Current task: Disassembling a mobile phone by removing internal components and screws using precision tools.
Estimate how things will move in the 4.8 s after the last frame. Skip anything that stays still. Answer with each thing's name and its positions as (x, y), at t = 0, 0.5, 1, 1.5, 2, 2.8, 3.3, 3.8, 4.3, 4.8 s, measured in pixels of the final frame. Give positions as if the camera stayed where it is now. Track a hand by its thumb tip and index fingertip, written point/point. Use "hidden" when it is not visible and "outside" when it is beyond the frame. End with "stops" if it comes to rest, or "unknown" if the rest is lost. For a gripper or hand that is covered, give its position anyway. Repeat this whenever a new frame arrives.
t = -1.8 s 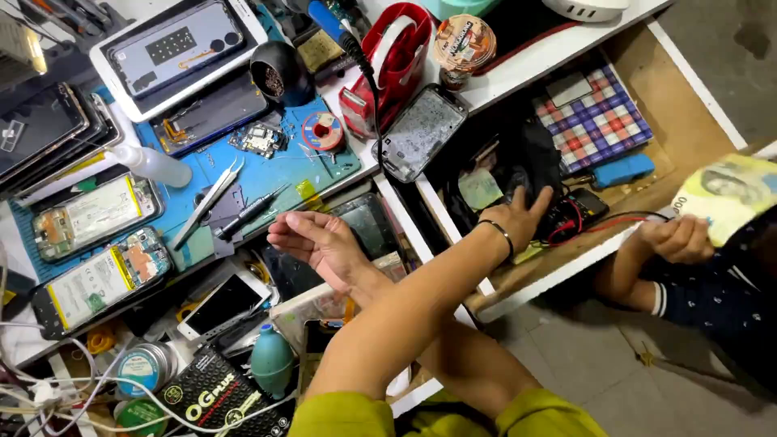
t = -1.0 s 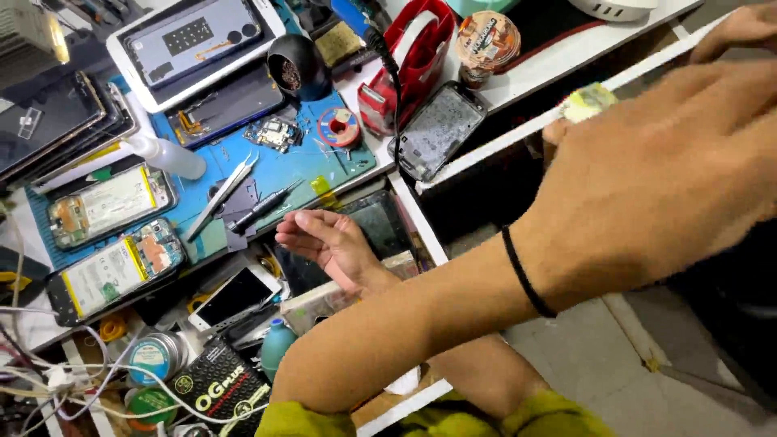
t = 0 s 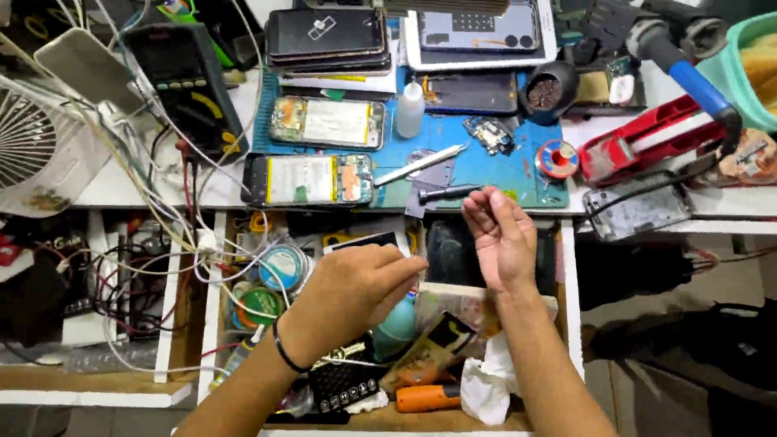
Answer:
curved metal tweezers: (420, 164) (420, 164) (420, 164) (447, 151) (461, 161) (447, 214) stops
left hand: (413, 274)/(421, 268) (407, 211)/(414, 205) (448, 168)/(451, 169) (433, 155)/(427, 157) (444, 178)/(455, 166) (434, 221)/(449, 201) (424, 219)/(444, 204) stops
right hand: (496, 199)/(487, 188) (498, 210)/(484, 196) (517, 208)/(502, 192) (518, 207)/(502, 192) (512, 211)/(495, 195) (495, 222)/(476, 201) (491, 226)/(470, 208) (485, 229)/(465, 212) stops

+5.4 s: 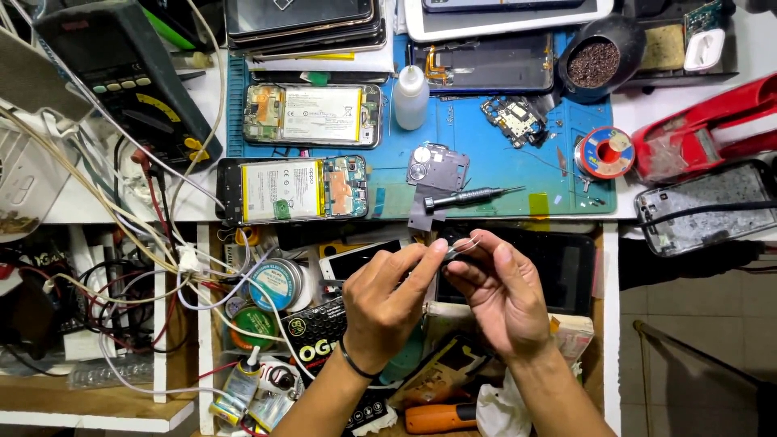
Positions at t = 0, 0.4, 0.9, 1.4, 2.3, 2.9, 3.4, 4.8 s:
curved metal tweezers: (450, 252) (451, 253) (408, 274) (432, 251) (430, 255) (430, 258) (429, 257) (424, 252)
left hand: (426, 257)/(449, 241) (429, 255)/(441, 243) (433, 271)/(419, 234) (465, 255)/(464, 242) (462, 253)/(461, 249) (462, 255)/(463, 251) (461, 257)/(460, 255) (456, 251)/(457, 250)
right hand: (503, 254)/(477, 231) (501, 251)/(475, 234) (497, 255)/(470, 233) (476, 264)/(465, 247) (473, 258)/(462, 251) (472, 261)/(464, 260) (471, 260)/(463, 261) (477, 258)/(459, 255)

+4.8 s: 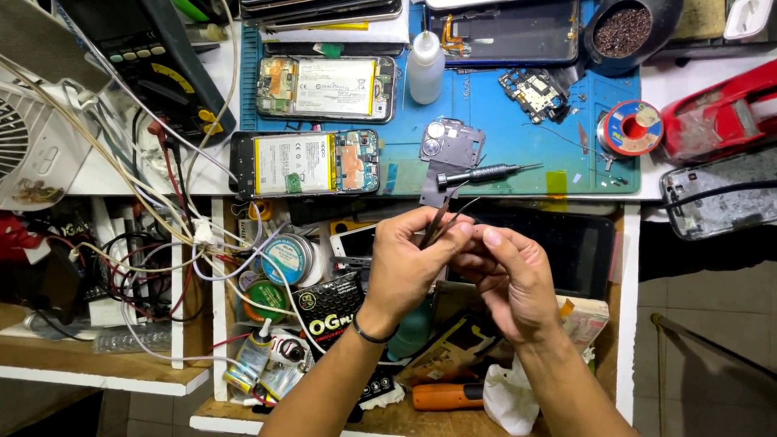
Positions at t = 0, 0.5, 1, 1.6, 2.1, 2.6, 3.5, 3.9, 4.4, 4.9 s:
curved metal tweezers: (435, 226) (429, 211) (428, 212) (432, 224) (433, 230) (410, 218) (536, 272) (545, 281) (542, 279) (538, 279)
white smartphone with winged decal on its back: (357, 243) (357, 243) (357, 243) (357, 243) (357, 243) (357, 243) (357, 243) (357, 243) (381, 275) (394, 268)
left hand: (467, 225)/(468, 225) (460, 216)/(463, 212) (462, 219)/(466, 214) (466, 227)/(464, 223) (467, 232)/(467, 230) (445, 218)/(446, 196) (402, 270)/(401, 260) (366, 248)/(360, 237) (357, 261)/(373, 239) (370, 245)/(372, 231)
right hand: (490, 235)/(470, 232) (500, 233)/(466, 219) (502, 238)/(468, 219) (508, 233)/(466, 226) (510, 232)/(470, 231) (526, 223)/(493, 200) (565, 243)/(565, 159) (563, 251)/(561, 173) (562, 258)/(556, 172) (553, 259)/(545, 175)

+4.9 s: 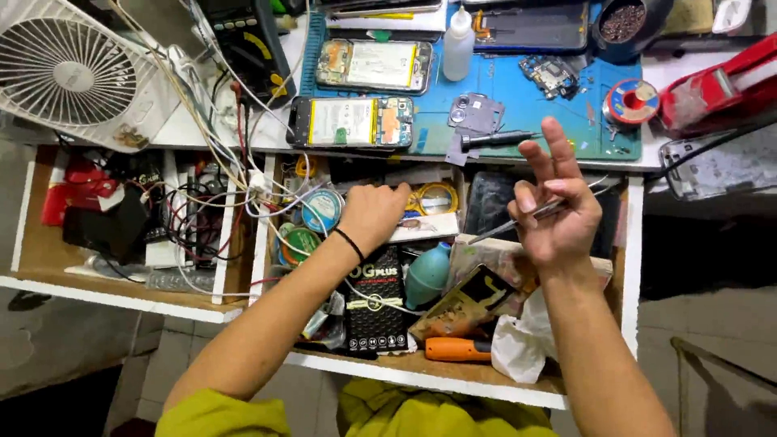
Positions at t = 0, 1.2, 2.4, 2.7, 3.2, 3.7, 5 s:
curved metal tweezers: (541, 211) (521, 209) hidden hidden hidden hidden hidden
yellow folding magnifying glass: (415, 202) (403, 145) (480, 161) stops
left hand: (395, 207)/(398, 196) (392, 192)/(380, 124) (465, 198)/(447, 152) (463, 201)/(446, 154) (464, 202)/(445, 158) (464, 201)/(445, 159) (461, 197)/(449, 167)
right hand: (554, 190)/(550, 122) (523, 189)/(519, 131) (521, 169)/(492, 157) (520, 177)/(495, 159) (517, 182)/(497, 157) (518, 180)/(496, 159) (510, 194)/(499, 158)

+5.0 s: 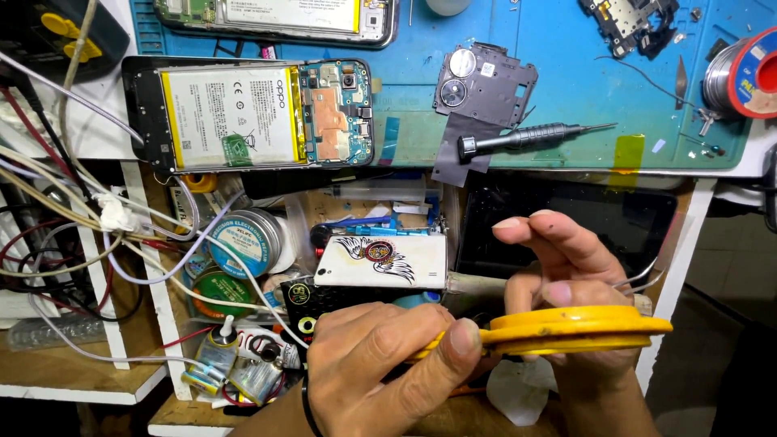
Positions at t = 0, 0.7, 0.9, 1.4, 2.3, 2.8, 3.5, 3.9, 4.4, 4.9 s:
curved metal tweezers: hidden hidden hidden hidden (570, 325) (564, 348) (573, 355) (571, 352) (575, 357) (579, 331)
yellow folding magnifying glass: (543, 333) (535, 315) (536, 314) (533, 309) (377, 249) outside stops
left hand: (483, 340)/(470, 331) (488, 333)/(460, 320) (485, 333)/(462, 318) (485, 325)/(458, 313) (356, 276)/(353, 233) (478, 319)/(482, 294) (576, 309)/(591, 313) (576, 312)/(594, 312) (566, 315)/(588, 305) (239, 204)/(204, 64)
right hand: (558, 292)/(541, 221) (582, 290)/(538, 205) (581, 290)/(538, 202) (578, 290)/(537, 194) (581, 286)/(561, 194) (568, 315)/(531, 218) (567, 336)/(525, 235) (566, 333)/(525, 234) (569, 335)/(533, 227) (597, 309)/(593, 194)

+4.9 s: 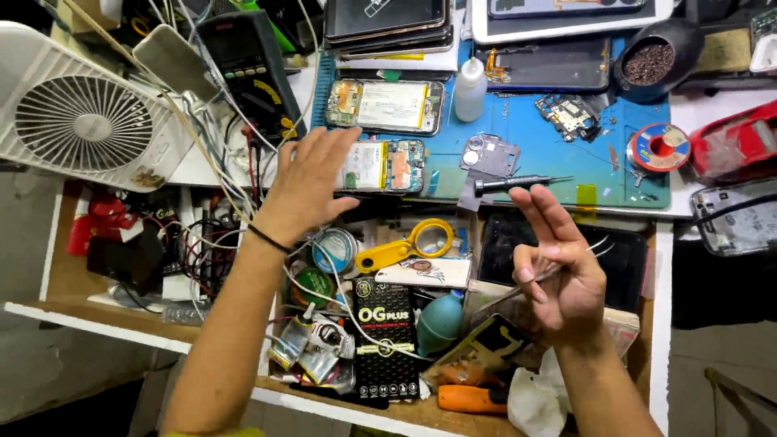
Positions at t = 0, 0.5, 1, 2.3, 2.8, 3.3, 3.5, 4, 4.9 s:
curved metal tweezers: (543, 274) (537, 279) (538, 282) (342, 157) (348, 167) (374, 195) (444, 226) (522, 291) (506, 306)
opened Oppo phone with yellow-edged battery: (374, 166) (374, 166) (374, 166) (374, 166) (376, 166) (410, 169) (482, 202) (555, 247) (536, 241)
left hand: (350, 206)/(356, 132) (383, 195)/(379, 142) (535, 305)/(529, 276) (347, 204)/(341, 158) (344, 200)/(341, 158) (388, 226)/(363, 193) (461, 266)/(431, 230) (522, 301)/(497, 261) (507, 296)/(488, 308)
right hand: (551, 258)/(538, 190) (549, 260)/(535, 190) (548, 261)/(537, 191) (625, 243)/(553, 186) (624, 239)/(552, 187) (575, 255)/(567, 179) (546, 259)/(582, 180) (552, 273)/(550, 181) (559, 254)/(517, 190)

